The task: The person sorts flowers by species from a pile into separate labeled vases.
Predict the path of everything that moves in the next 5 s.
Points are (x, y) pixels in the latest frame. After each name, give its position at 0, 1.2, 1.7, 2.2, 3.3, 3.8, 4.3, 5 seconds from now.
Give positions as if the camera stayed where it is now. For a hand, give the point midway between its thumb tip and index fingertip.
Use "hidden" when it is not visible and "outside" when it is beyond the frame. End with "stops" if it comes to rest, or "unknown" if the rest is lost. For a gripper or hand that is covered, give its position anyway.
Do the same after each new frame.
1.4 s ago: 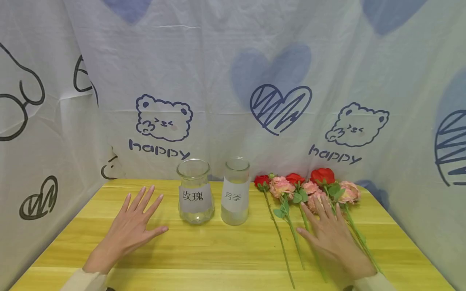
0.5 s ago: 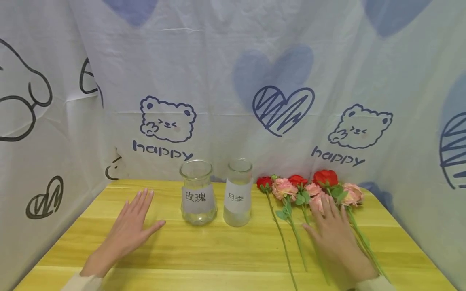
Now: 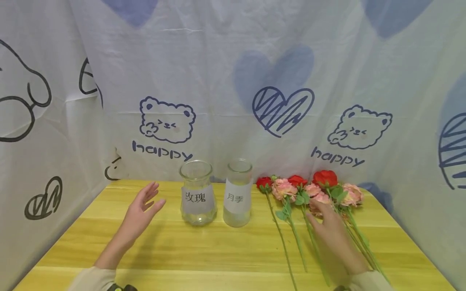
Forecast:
small red rose: (275, 218) (275, 218) (275, 218) (274, 218) (270, 211) (275, 203) (284, 191) (296, 173)
left hand: (163, 187) (190, 168) unknown
right hand: (303, 203) (274, 206) (272, 209) (275, 212) (268, 207) (272, 195) (283, 184) (292, 168)

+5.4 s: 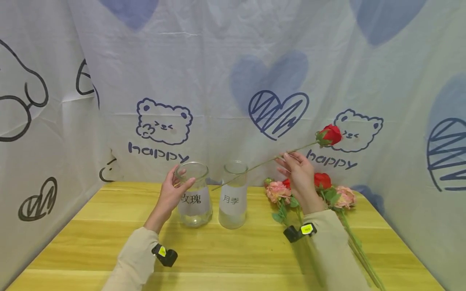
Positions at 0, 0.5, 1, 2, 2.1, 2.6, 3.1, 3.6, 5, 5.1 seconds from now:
small red rose: (282, 156) (266, 148) (256, 145) (241, 142) (240, 141) (219, 132) (203, 145) (197, 158) stops
right hand: (280, 154) (268, 146) (260, 143) (243, 138) (240, 136) (218, 130) (202, 139) (207, 139) (259, 160) (262, 164)

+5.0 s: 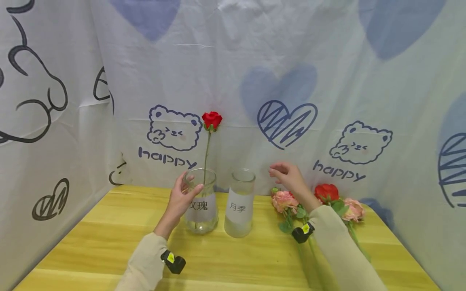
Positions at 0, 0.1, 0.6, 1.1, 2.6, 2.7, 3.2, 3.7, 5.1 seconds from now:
red rose with leafy stem: (307, 229) (307, 229) (307, 229) (307, 229) (307, 229) (308, 230) (306, 230) (308, 229) (321, 207)
right hand: (267, 168) (269, 172) (284, 189) (296, 203) (302, 225) (301, 226) (300, 226) (301, 223) (312, 204)

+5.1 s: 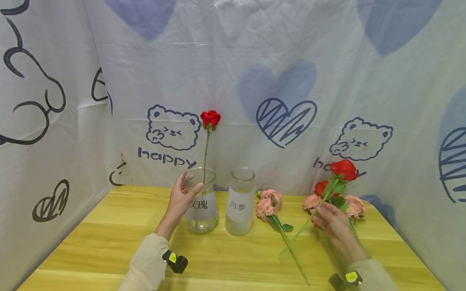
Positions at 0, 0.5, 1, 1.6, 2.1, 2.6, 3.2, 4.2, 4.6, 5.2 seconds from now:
red rose with leafy stem: (320, 205) (319, 202) (315, 192) (311, 176) (301, 165) (291, 156) (273, 151) (257, 150) (241, 141) (214, 147)
right hand: (312, 202) (313, 198) (308, 188) (301, 175) (293, 164) (284, 154) (267, 150) (252, 148) (236, 141) (211, 147)

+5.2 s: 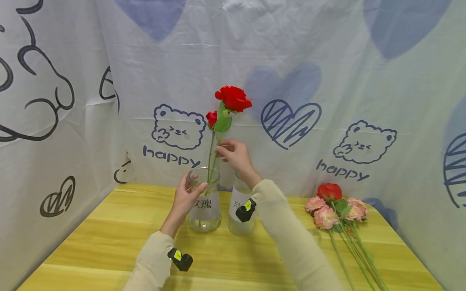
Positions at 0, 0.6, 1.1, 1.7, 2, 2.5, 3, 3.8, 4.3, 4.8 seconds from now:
red rose with leafy stem: (218, 147) (208, 164) (217, 163) stops
right hand: (216, 147) (213, 148) (218, 150) (228, 150) (241, 152) (268, 157) (281, 170) (313, 196) (333, 210) (342, 219)

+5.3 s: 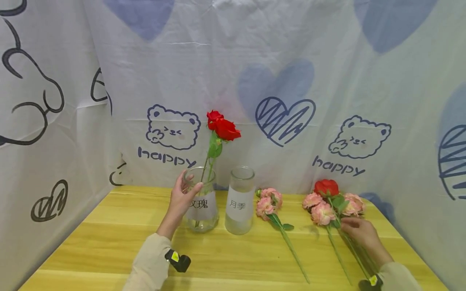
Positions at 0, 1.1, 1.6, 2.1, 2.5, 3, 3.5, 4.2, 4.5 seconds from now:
large red rose: (342, 226) (342, 223) (343, 216) (335, 210) (326, 204) (317, 197) (309, 188) (301, 167) (293, 159)
right hand: (335, 218) (334, 212) (334, 203) (327, 200) (322, 193) (315, 187) (307, 181) (296, 163) (290, 155)

